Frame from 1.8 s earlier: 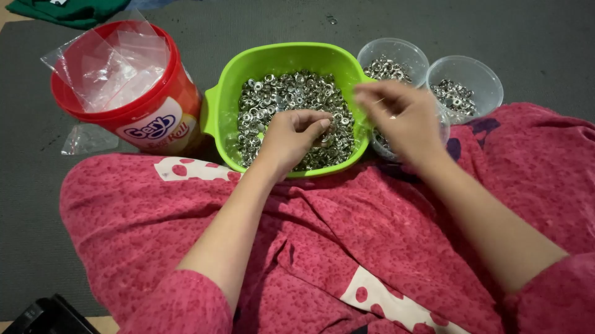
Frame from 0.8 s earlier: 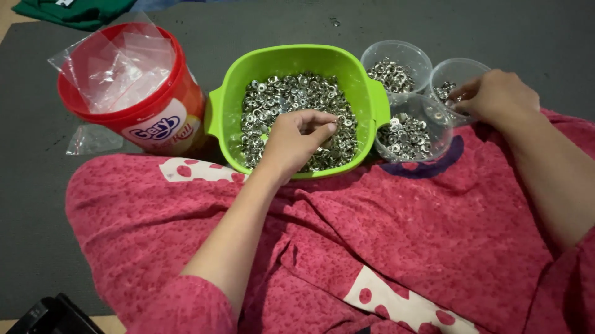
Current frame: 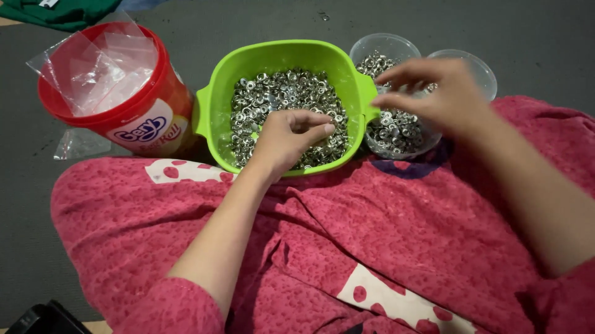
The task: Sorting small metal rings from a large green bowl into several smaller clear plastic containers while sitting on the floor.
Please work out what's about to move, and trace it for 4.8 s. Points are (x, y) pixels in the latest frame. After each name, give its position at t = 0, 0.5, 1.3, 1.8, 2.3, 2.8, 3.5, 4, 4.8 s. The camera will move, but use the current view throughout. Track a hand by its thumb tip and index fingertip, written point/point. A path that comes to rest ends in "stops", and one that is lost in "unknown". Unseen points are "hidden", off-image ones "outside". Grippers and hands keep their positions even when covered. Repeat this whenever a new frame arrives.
small metal ring: hidden hidden (317, 119) (320, 116) (426, 57) hidden hidden hidden hidden
small metal ring: hidden hidden hidden hidden hidden (327, 114) (333, 107) (396, 88) hidden
left hand: (330, 130)/(331, 123) (331, 133)/(328, 115) (317, 120)/(319, 106) (316, 111)/(309, 99) (317, 116)/(314, 102) (327, 117)/(319, 110) (325, 119)/(320, 110) (319, 120)/(318, 106) (322, 113)/(321, 112)
right hand: (379, 104)/(378, 82) (342, 105)/(338, 101) (327, 125)/(322, 108) (329, 127)/(326, 117) (434, 56)/(434, 56) (353, 112)/(353, 91) (342, 109)/(336, 103) (403, 89)/(402, 91) (346, 100)/(346, 99)

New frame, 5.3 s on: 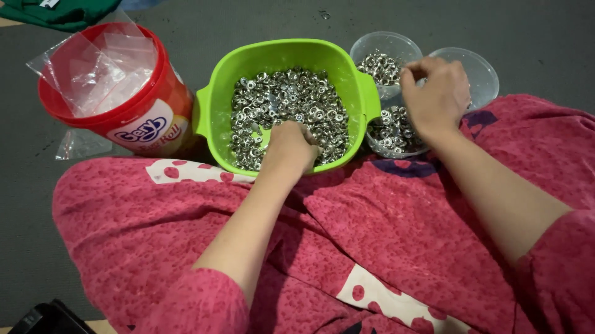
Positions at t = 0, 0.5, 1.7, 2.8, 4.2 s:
left hand: (316, 150)/(314, 151) (305, 135)/(308, 127) (321, 125)/(316, 111) (321, 126)/(326, 120) (316, 111)/(322, 119)
right hand: (409, 71)/(407, 73) (370, 82)/(363, 69) (352, 100)/(352, 92) (350, 116)/(347, 98) (380, 78)/(380, 84)

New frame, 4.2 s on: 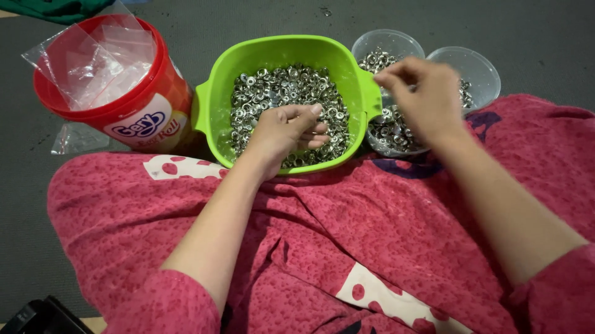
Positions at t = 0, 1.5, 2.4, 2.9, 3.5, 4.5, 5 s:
left hand: (316, 108)/(322, 116) (319, 151)/(319, 148) (324, 127)/(315, 103) (320, 116)/(313, 104) (319, 142)/(321, 145) (325, 117)/(316, 103) (325, 117)/(323, 109)
right hand: (382, 75)/(381, 82) (333, 129)/(332, 127) (332, 119)/(326, 113) (325, 122)/(319, 110) (404, 98)/(400, 85) (334, 124)/(332, 114) (335, 119)/(328, 106)

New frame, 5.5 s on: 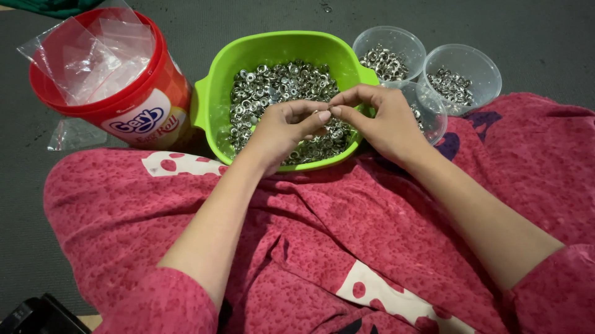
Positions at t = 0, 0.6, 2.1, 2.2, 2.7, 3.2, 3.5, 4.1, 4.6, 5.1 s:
small metal ring: (331, 109) (336, 98) hidden hidden hidden hidden hidden hidden hidden hidden
small metal ring: hidden hidden hidden hidden (317, 126) (314, 113) (320, 118) (381, 92) hidden hidden
left hand: (329, 118)/(328, 108) (328, 114)/(324, 107) (311, 140)/(311, 157) (315, 145)/(314, 149) (318, 133)/(320, 119) (309, 120)/(315, 97) (320, 122)/(313, 99) (312, 117)/(309, 91) (319, 119)/(313, 94) (325, 152)/(322, 136)
right hand: (339, 114)/(333, 106) (340, 103)/(337, 96) (453, 56)/(457, 49) (456, 60)/(462, 51) (431, 65)/(432, 43) (327, 125)/(320, 109) (326, 125)/(323, 116) (385, 92)/(393, 100) (323, 126)/(327, 114) (344, 116)/(346, 113)

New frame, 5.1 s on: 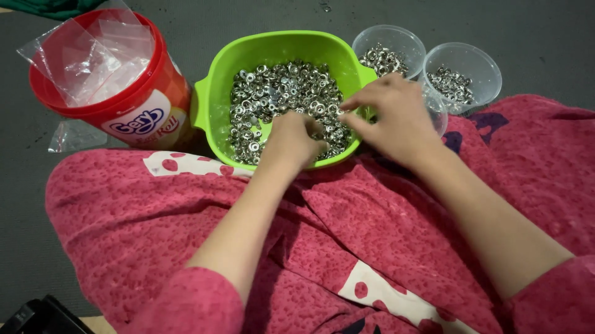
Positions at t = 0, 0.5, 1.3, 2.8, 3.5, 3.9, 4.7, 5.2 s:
small metal ring: hidden hidden hidden (337, 113) (337, 107) (340, 102) (340, 104) (387, 82)
left hand: (325, 151)/(322, 135) (320, 127)/(323, 127) (340, 108)/(336, 101) (330, 118)/(334, 113) (335, 119)/(336, 112) (335, 108)/(337, 104) (336, 107)/(337, 101) (329, 105)/(336, 112)
right hand: (345, 115)/(346, 112) (335, 123)/(334, 119) (345, 98)/(341, 93) (349, 113)/(344, 103) (343, 112)/(343, 109) (345, 110)/(347, 101) (343, 115)/(340, 103) (391, 91)/(390, 79)

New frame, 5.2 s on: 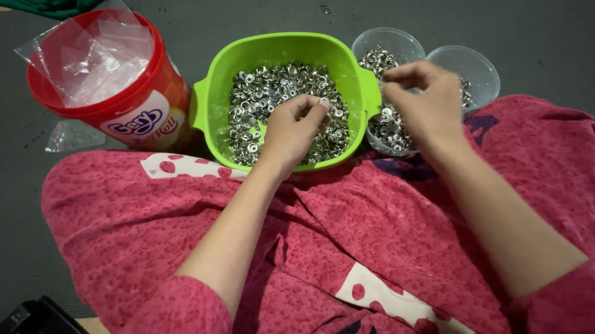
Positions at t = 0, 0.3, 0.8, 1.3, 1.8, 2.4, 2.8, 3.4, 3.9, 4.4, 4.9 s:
small metal ring: (382, 83) (404, 90) (413, 65) hidden hidden hidden hidden hidden hidden hidden hidden
small metal ring: hidden hidden hidden hidden hidden (321, 108) (326, 103) (332, 96) (401, 58) (496, 23) hidden
left hand: (324, 106)/(331, 113) (347, 114)/(349, 118) (377, 121)/(378, 96) (314, 152)/(314, 150) (326, 128)/(326, 124) (323, 108)/(311, 97) (328, 118)/(323, 105) (324, 116)/(318, 104) (320, 117)/(322, 105) stops
right hand: (386, 92)/(385, 80) (407, 97)/(407, 94) (416, 70)/(415, 66) (395, 58)/(400, 35) (326, 120)/(321, 103) (324, 116)/(325, 103) (328, 109)/(330, 98) (332, 100)/(333, 93) (397, 66)/(399, 52) (486, 29)/(506, 13) (483, 36)/(494, 20)

